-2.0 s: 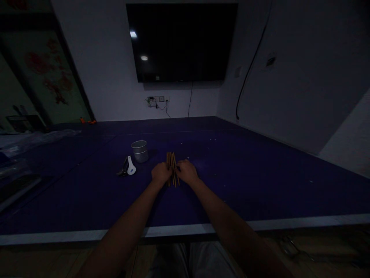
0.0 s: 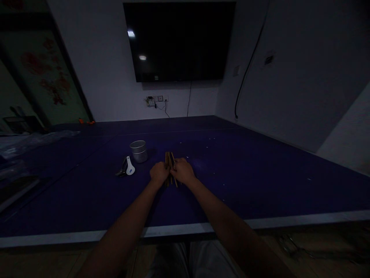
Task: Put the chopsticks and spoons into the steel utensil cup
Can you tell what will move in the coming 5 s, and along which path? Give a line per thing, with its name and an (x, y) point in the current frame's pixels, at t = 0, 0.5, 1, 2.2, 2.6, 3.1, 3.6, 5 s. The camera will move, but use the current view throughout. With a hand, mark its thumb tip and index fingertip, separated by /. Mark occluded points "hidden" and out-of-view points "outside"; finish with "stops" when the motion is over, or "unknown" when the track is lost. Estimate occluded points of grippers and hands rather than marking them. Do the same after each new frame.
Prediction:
right hand: (171, 169)/(174, 171) (172, 170)/(173, 172) (172, 170)/(173, 173) (172, 168)/(170, 169) (171, 172)/(169, 170) (167, 179)/(169, 172) (169, 191)/(166, 168) (173, 169)/(173, 165)

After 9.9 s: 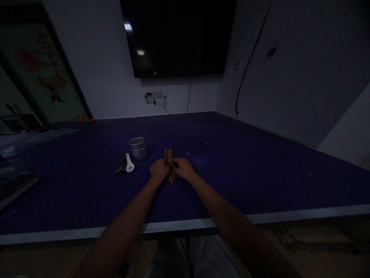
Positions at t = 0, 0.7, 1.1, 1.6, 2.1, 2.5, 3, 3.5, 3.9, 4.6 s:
right hand: (172, 166)/(168, 163) (169, 188)/(165, 159) (168, 186)/(165, 159) (169, 185)/(165, 160) (166, 175)/(164, 161) (173, 169)/(168, 163) (173, 168)/(170, 164) (174, 168)/(174, 166) (176, 166)/(174, 165) (174, 163)/(172, 158)

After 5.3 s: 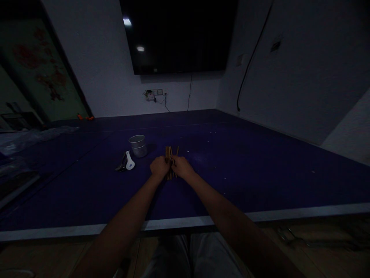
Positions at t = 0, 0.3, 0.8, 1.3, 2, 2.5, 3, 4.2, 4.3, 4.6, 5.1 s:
right hand: (174, 165)/(169, 159) (173, 165)/(169, 160) (175, 163)/(173, 163) (174, 165)/(174, 167) (174, 164)/(173, 164) (173, 163)/(172, 164) (173, 164)/(172, 164) (172, 164)/(172, 161) stops

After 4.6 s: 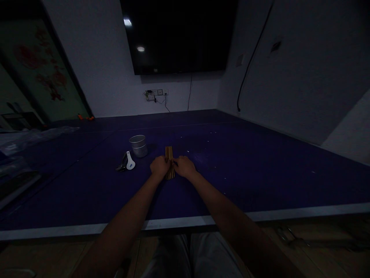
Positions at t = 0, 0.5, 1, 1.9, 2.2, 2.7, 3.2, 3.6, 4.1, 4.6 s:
white soup spoon: (130, 161) (130, 161) (130, 161) (130, 161) (130, 161) (129, 160) (132, 152) (136, 144) (166, 156) (182, 154)
left hand: (170, 160)/(166, 161) (172, 160)/(167, 162) (172, 161)/(166, 162) (161, 150)/(159, 153) (130, 151)/(123, 154) (132, 156)/(123, 158) unknown
right hand: (173, 164)/(173, 162) (173, 164)/(172, 161) (173, 163)/(172, 160) (179, 153)/(179, 152) (190, 144)/(191, 153) (189, 144)/(190, 154) (190, 143)/(191, 153) (184, 144)/(186, 153) (170, 156)/(166, 158) (187, 155)/(184, 157)

